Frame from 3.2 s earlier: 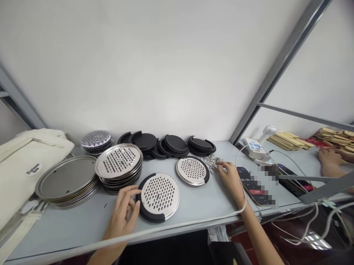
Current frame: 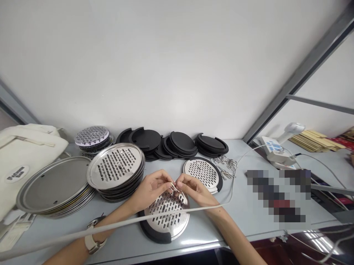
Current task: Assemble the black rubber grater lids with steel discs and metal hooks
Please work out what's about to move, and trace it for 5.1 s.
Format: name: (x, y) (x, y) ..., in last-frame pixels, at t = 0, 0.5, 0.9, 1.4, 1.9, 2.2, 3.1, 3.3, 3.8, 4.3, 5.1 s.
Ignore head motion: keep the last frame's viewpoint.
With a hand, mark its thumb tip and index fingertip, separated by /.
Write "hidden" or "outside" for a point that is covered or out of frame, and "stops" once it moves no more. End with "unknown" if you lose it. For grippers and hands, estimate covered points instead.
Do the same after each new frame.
right hand: (179, 184)/(178, 189) (181, 182)/(180, 179) (179, 184)/(179, 181) (181, 185)/(180, 180) (176, 189)/(175, 185) (175, 192)/(174, 190) (178, 193)/(178, 193) (177, 191)/(176, 191) stops

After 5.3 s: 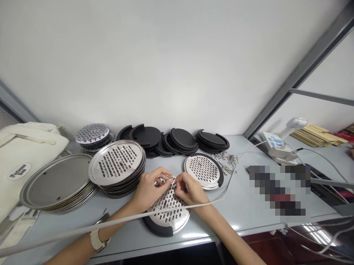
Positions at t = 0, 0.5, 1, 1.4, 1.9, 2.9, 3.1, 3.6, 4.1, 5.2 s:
left hand: (171, 181)/(172, 177) (170, 181)/(171, 177) (171, 182)/(172, 179) (172, 183)/(174, 181) (169, 188)/(177, 186) (171, 177)/(170, 176) (171, 181)/(175, 181) (170, 175)/(170, 174) (170, 180)/(174, 179) (170, 175)/(169, 172)
right hand: (179, 186)/(178, 187) (179, 185)/(177, 187) (179, 185)/(177, 188) (179, 184)/(177, 189) (179, 184)/(176, 188) (179, 176)/(173, 181) (179, 174)/(173, 180) (181, 177)/(172, 182) stops

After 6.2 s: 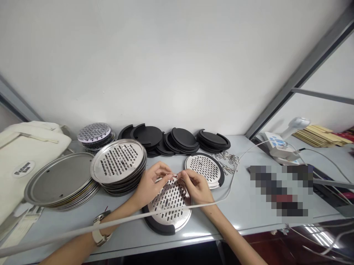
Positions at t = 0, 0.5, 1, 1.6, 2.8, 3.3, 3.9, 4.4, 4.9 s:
black rubber grater lid: (166, 205) (166, 205) (166, 205) (166, 205) (168, 209) (170, 234) (168, 203) (169, 204) (169, 210)
perforated steel grater disc: (170, 204) (170, 204) (170, 204) (170, 204) (172, 208) (175, 230) hidden hidden hidden
small metal hook: (175, 176) (175, 174) (179, 172) (176, 176) (179, 173) (183, 168) (190, 165) (182, 169) (181, 169)
left hand: (172, 176)/(171, 174) (172, 175)/(171, 172) (175, 179)/(177, 176) (170, 177)/(173, 174) (162, 259)/(164, 206) (154, 244)/(162, 229) (152, 188)/(151, 183) (147, 198)/(143, 186) outside/(202, 227)
right hand: (183, 173)/(177, 179) (183, 172)/(177, 177) (183, 172)/(177, 170) (181, 177)/(178, 174) (184, 175)/(178, 175) (188, 171)/(183, 170) (195, 167)/(187, 165) (187, 172)/(180, 169) (187, 172)/(179, 170)

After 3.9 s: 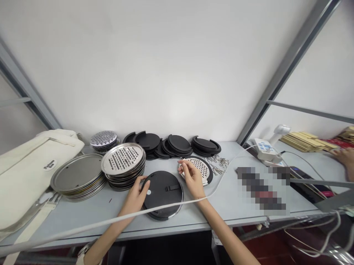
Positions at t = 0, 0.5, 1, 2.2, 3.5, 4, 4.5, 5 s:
small metal hook: (180, 163) (174, 166) (173, 166) (170, 170) (168, 169) (169, 171) (174, 168) (170, 171)
left hand: (149, 181)/(149, 179) (145, 190)/(142, 181) (174, 241)/(186, 209) (169, 171)/(169, 172) (170, 173)/(169, 170) (170, 173)/(166, 175) (157, 203)/(160, 181) (168, 222)/(169, 192)
right hand: (184, 164)/(178, 163) (177, 168)/(173, 167) (178, 168)/(171, 167) (174, 171)/(171, 169) (175, 170)/(171, 169) (172, 172)/(170, 171) (178, 167)/(173, 169) (174, 172)/(171, 172)

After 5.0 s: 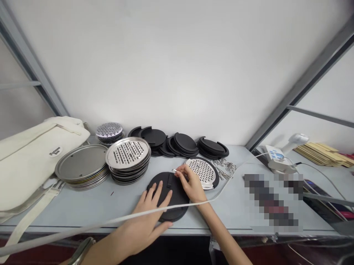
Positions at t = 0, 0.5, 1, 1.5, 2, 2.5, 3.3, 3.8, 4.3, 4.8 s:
left hand: (169, 223)/(173, 193) (168, 169)/(173, 169) (169, 170)/(172, 173) stops

